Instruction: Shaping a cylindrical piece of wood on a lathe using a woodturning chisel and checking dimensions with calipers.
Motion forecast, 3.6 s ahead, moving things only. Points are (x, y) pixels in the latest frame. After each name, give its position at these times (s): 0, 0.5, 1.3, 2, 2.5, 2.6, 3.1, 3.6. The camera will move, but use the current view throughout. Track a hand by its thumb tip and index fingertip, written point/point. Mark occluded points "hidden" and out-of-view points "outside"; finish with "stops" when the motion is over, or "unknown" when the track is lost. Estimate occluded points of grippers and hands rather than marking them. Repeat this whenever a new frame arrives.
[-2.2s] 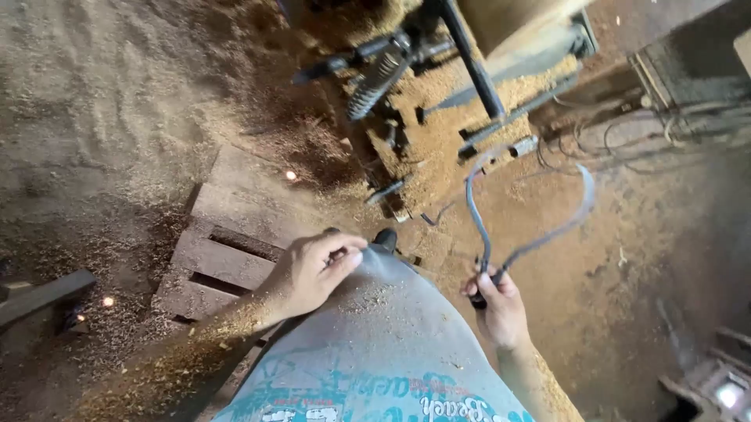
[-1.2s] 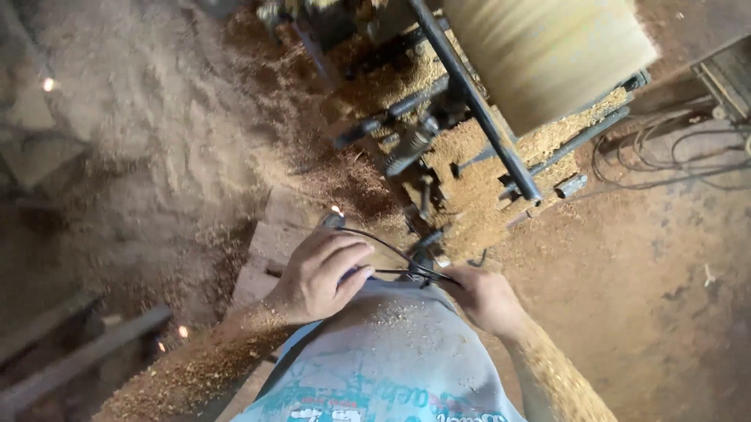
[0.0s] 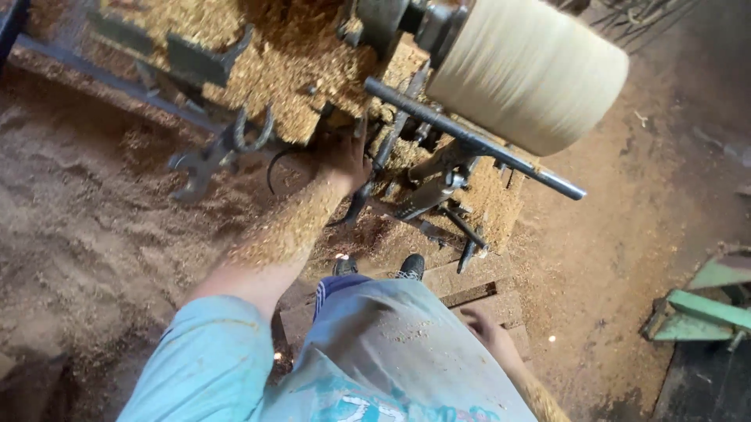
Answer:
metal outside spring calipers: (315, 183) (303, 169) (336, 167) stops
long dark-handled woodturning chisel: (388, 143) (388, 143) (392, 154) (407, 249) (434, 280) (439, 287) (471, 324) (481, 315)
left hand: (367, 154)/(363, 113) (364, 115)/(365, 107) (374, 230)/(381, 232) (422, 292)/(434, 309) unknown
right hand: (464, 327)/(461, 312) (484, 351)/(481, 332) (502, 333)/(497, 323) (563, 287)/(554, 277) (622, 363)/(620, 382) (631, 374)/(592, 396) (549, 275)/(568, 281) (555, 240)/(562, 244)

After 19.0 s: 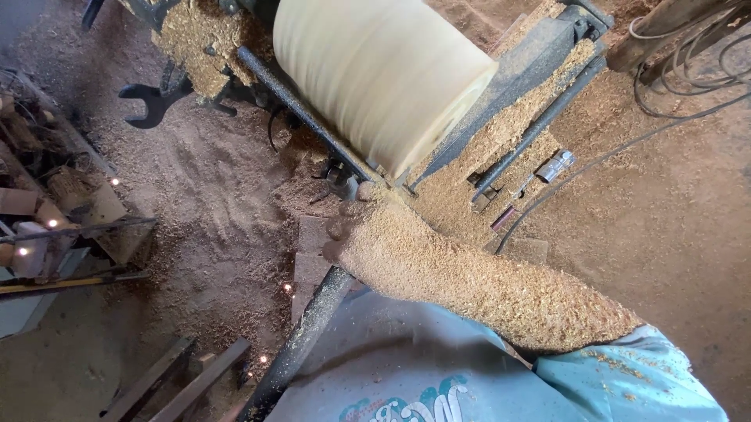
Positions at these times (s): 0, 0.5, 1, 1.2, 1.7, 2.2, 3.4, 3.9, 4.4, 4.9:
metal outside spring calipers: (293, 132) (293, 132) (293, 132) (293, 132) (293, 132) (293, 132) (270, 165) (201, 278) outside (461, 390)
long dark-handled woodturning chisel: (330, 295) (313, 321) (263, 323) (280, 305) (322, 163) (330, 141) (324, 174) stops
right hand: (341, 240)/(347, 249) (339, 262)/(315, 268) (256, 296)/(232, 297) (240, 318)/(234, 300) (352, 344)/(357, 335) unknown

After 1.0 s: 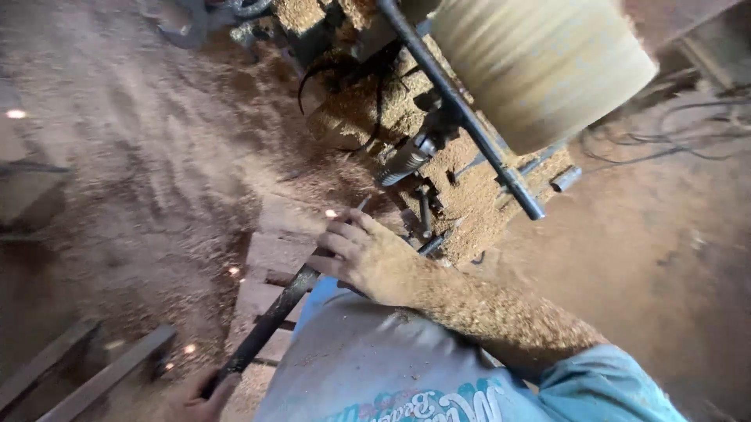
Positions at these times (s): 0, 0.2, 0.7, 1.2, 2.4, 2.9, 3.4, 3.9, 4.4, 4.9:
metal outside spring calipers: (341, 96) (341, 96) (341, 96) (341, 96) (346, 125) (287, 235) (513, 403) (579, 362) (606, 227) (606, 209)
long dark-handled woodturning chisel: (291, 298) (287, 283) (381, 137) (398, 115) (383, 148) (383, 148) (383, 148) (383, 148) hidden hidden
left hand: (236, 376)/(231, 379) (217, 349)/(211, 360) (319, 183)/(316, 195) (356, 145)/(349, 137) (300, 129)/(316, 137) (273, 263)/(279, 257) outside outside (588, 228)/(580, 216) (584, 192)/(565, 184)
right hand: (336, 263)/(312, 261) (337, 283)/(328, 263) (410, 323)/(411, 315) unknown

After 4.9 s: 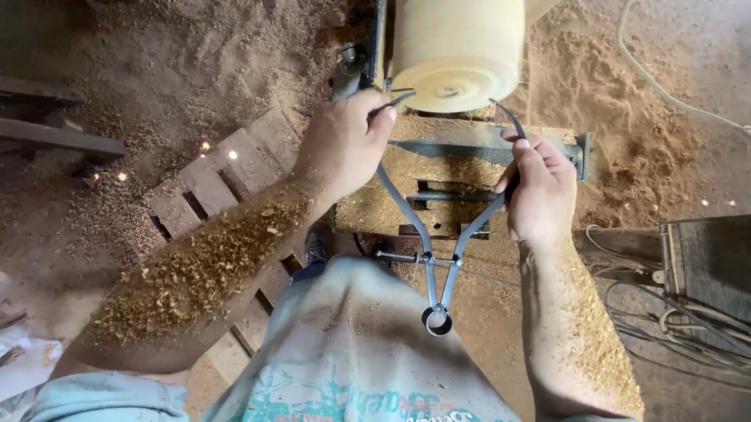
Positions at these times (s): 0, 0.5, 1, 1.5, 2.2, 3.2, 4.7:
right hand: (526, 142)/(501, 136) (527, 133)/(505, 126) (521, 125)/(497, 123) (521, 119)/(495, 121) (519, 118)/(495, 130) (518, 115)/(495, 126) (516, 115)/(493, 121)

